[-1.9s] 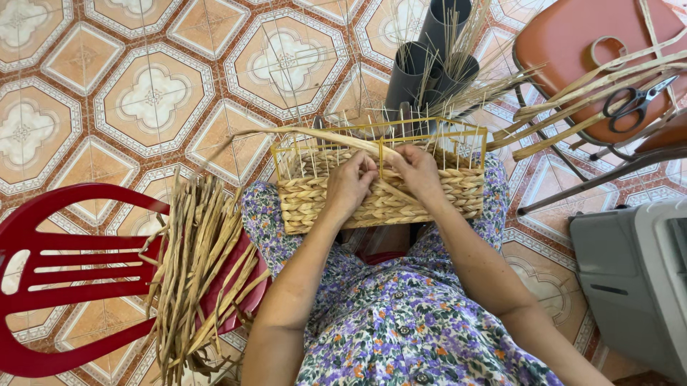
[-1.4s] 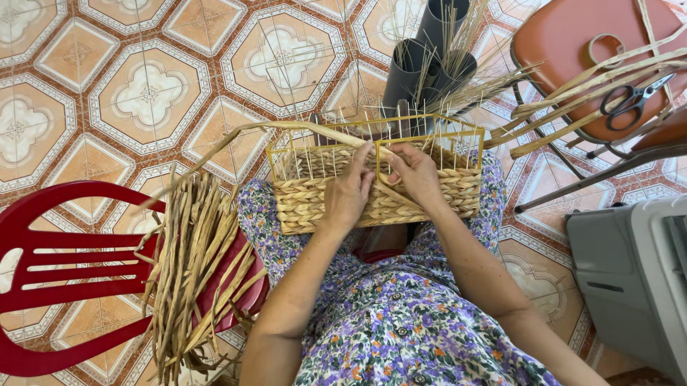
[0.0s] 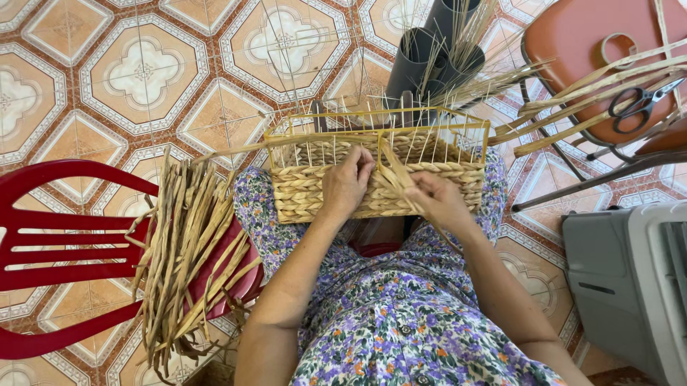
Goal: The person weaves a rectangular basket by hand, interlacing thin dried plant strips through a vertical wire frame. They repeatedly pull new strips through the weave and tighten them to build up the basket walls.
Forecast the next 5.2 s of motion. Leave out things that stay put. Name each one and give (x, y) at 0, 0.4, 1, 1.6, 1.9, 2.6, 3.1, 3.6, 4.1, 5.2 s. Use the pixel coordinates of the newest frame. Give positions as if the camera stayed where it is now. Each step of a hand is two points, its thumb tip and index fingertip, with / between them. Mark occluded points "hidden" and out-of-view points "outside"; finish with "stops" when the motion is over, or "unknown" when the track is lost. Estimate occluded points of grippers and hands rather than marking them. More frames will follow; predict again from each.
dried plant strip with dark curled tip: (386, 155) (448, 207) (467, 177) (512, 186) (489, 198) (437, 226) (402, 188) (443, 100) (464, 157) (439, 166)
long tan dried plant strip: (429, 222) (432, 223) (424, 209) (440, 143) (483, 194) (424, 168) (458, 171) (476, 176) hidden (422, 177)
left hand: (373, 163)/(367, 161) (374, 164)/(366, 158) (360, 161)/(365, 153) (388, 160)/(383, 155) (379, 168)/(380, 162) (393, 163)/(399, 164) (393, 158)/(395, 155) (391, 155)/(386, 154) (397, 150)/(395, 165) (407, 160)/(405, 161)
right hand: (416, 190)/(414, 183) (487, 208)/(485, 206) (455, 203)/(445, 196) (393, 176)/(389, 170) (394, 151)/(391, 141) (432, 173)/(443, 166) (413, 197)/(419, 188) (411, 159)/(410, 154) (403, 174)/(402, 166) (433, 192)/(435, 184)

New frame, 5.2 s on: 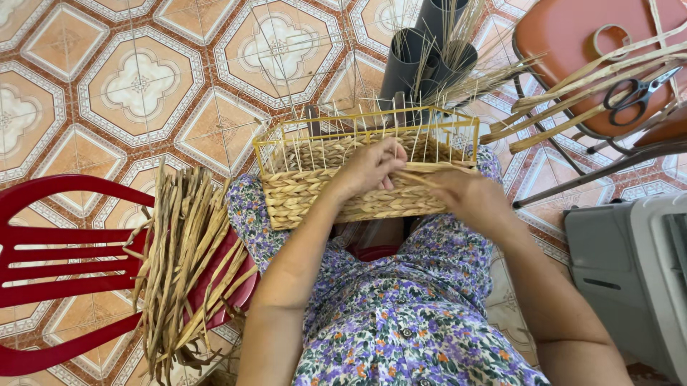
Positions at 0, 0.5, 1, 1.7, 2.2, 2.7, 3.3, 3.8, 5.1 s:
dried plant strip with dark curled tip: (435, 167) (488, 191) (489, 217) (445, 192) (428, 178) (467, 134) (431, 162) (444, 170) (437, 167)
long tan dried plant strip: (419, 179) (450, 124) (442, 134) (434, 166) (466, 167) (465, 187) (463, 210) (474, 225) (496, 91)
left hand: (402, 163)/(401, 164) (402, 156)/(396, 154) (400, 159)/(401, 164) (409, 159)/(412, 153) (411, 159)/(415, 162) (412, 158)/(409, 153) (425, 162)/(420, 163) (429, 155)/(434, 154) (430, 150)/(422, 152)
right hand: (430, 194)/(431, 185) (412, 162)/(416, 160) (414, 165)/(411, 164) (449, 175)/(464, 174) (437, 192)/(435, 177) (431, 157)/(430, 155) (439, 163)/(436, 154) (458, 177)/(465, 179) (444, 157)/(442, 152)

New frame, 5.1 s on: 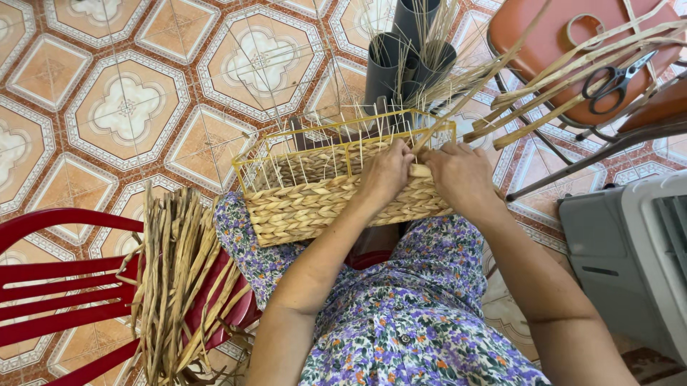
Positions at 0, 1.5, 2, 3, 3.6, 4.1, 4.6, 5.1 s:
dried plant strip with dark curled tip: (421, 170) (426, 178) (484, 107) (447, 161) (470, 157) (441, 161) (450, 176) (467, 177)
long tan dried plant strip: (472, 91) (436, 164) (432, 166) (470, 201) (441, 180) (473, 123) (547, 149) (453, 161)
left hand: (413, 153)/(406, 156) (411, 155)/(410, 140) (426, 150)/(418, 149) (425, 152)/(430, 155) (418, 154)/(419, 141) (431, 149)/(429, 148) (439, 156)/(434, 160) (435, 147)/(436, 142)
right hand: (426, 160)/(424, 156) (436, 190)/(444, 181) (443, 160)/(440, 156) (463, 168)/(475, 160) (444, 196)/(453, 185) (451, 149)/(450, 144) (456, 156)/(457, 147) (473, 163)/(480, 159)

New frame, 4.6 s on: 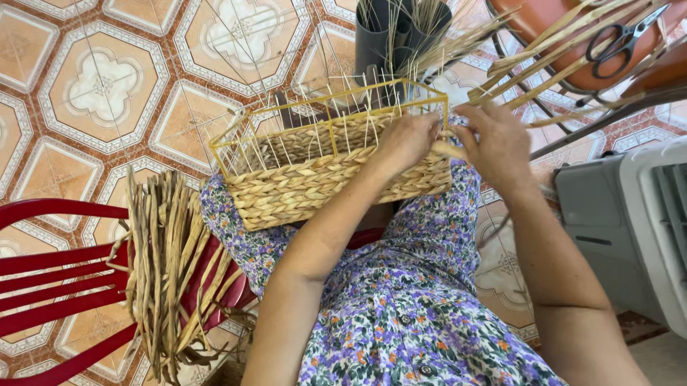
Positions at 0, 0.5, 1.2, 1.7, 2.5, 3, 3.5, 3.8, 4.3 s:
dried plant strip with dark curled tip: (449, 150) (467, 150) (454, 127) (517, 203) (491, 62) (490, 81) (522, 90) (404, 111) (390, 88)
long tan dried plant strip: (553, 119) (452, 134) (461, 141) (467, 146) (540, 142) (504, 148) (474, 154) (458, 157) (457, 153)
left hand: (437, 129)/(432, 133) (433, 119)/(434, 114) (449, 136)/(449, 127) (448, 141)/(442, 129) (448, 146)/(437, 140) (446, 132)/(437, 126) (442, 127)/(434, 123) (439, 123)/(440, 114) (424, 108)/(427, 106)
right hand: (455, 129)/(455, 119) (473, 135)/(481, 131) (467, 123)/(472, 119) (471, 124)/(473, 117) (448, 116)/(439, 102) (454, 125)/(447, 117) (448, 114)/(443, 105) (464, 121)/(463, 108) (472, 105)/(464, 108)

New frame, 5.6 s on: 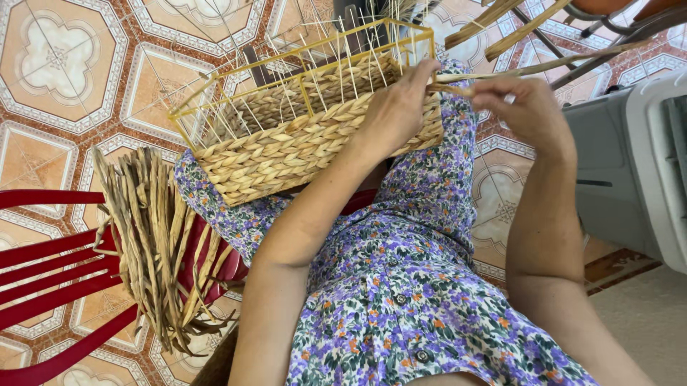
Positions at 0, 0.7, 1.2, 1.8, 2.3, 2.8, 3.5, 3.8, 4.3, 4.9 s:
rectangular woven basket with yellow wire frame: (311, 118) (295, 116) (367, 104) (339, 148) (333, 146) (332, 147) (343, 136) (344, 141) (343, 143) (335, 140)
dried plant strip with dark curled tip: (456, 91) (407, 79) (338, 61) (331, 148) (235, 143) (305, 175) (317, 174) (323, 174) (331, 173) (318, 177)
long tan dried plant strip: (526, 71) (490, 47) (450, 215) (369, 294) (353, 293) (359, 290) (420, 128) (339, 79) (477, 153) (455, 160)
left hand: (413, 92)/(433, 63) (412, 37)/(403, 32) (238, 126)/(227, 115) (262, 182)/(254, 176) (251, 183)/(250, 180) (266, 177)/(279, 171) (288, 159)/(282, 158) (281, 159)/(279, 156) (290, 170)/(299, 165) (288, 173)/(286, 149)
right hand: (472, 102)/(471, 94) (510, 73)/(503, 69) (478, 134)/(482, 80) (428, 170)/(432, 154) (259, 176)/(250, 165) (328, 173)/(333, 162) (334, 152)/(307, 132) (311, 153)/(310, 150) (358, 173)/(368, 157) (354, 179)/(353, 174)

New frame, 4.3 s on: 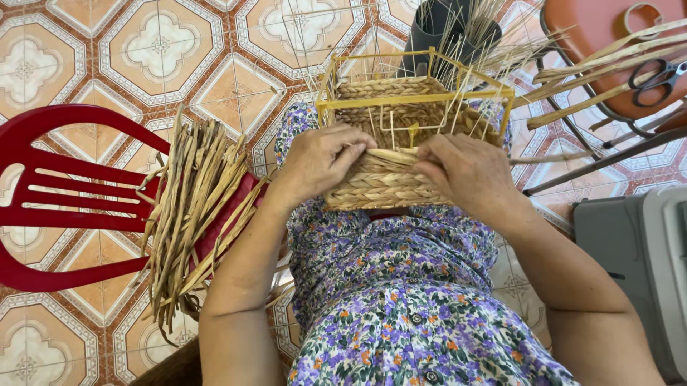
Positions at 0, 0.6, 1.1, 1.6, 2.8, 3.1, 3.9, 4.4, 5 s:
rectangular woven basket with yellow wire frame: (413, 134) (408, 129) (410, 128) (409, 131) (411, 131) (412, 132) (399, 128) stops
dried plant strip with dark curled tip: (392, 161) (382, 159) (410, 131) (387, 140) (439, 156) (433, 155) hidden hidden hidden
long tan dried plant strip: (537, 160) (517, 161) (508, 179) (390, 163) (419, 178) (419, 178) (419, 178) (419, 178) (391, 160)
pale yellow dried plant strip: hidden hidden hidden hidden hidden (229, 188) (444, 144) (615, 197) (479, 156)
left hand: (361, 146)/(368, 145) (356, 149)/(361, 129) (366, 147)/(364, 140) (380, 139)/(375, 138) (240, 209)/(227, 207) (220, 202)/(216, 204) (359, 204)/(360, 189) (338, 168)/(341, 154) (371, 139)/(367, 129)
right hand: (415, 167)/(429, 154) (412, 169)/(415, 162) (380, 146)/(382, 139) (397, 154)/(392, 143) (469, 166)/(466, 158) (473, 166)/(468, 158) (489, 110)/(464, 91) (587, 120)/(588, 111) (397, 146)/(399, 135)

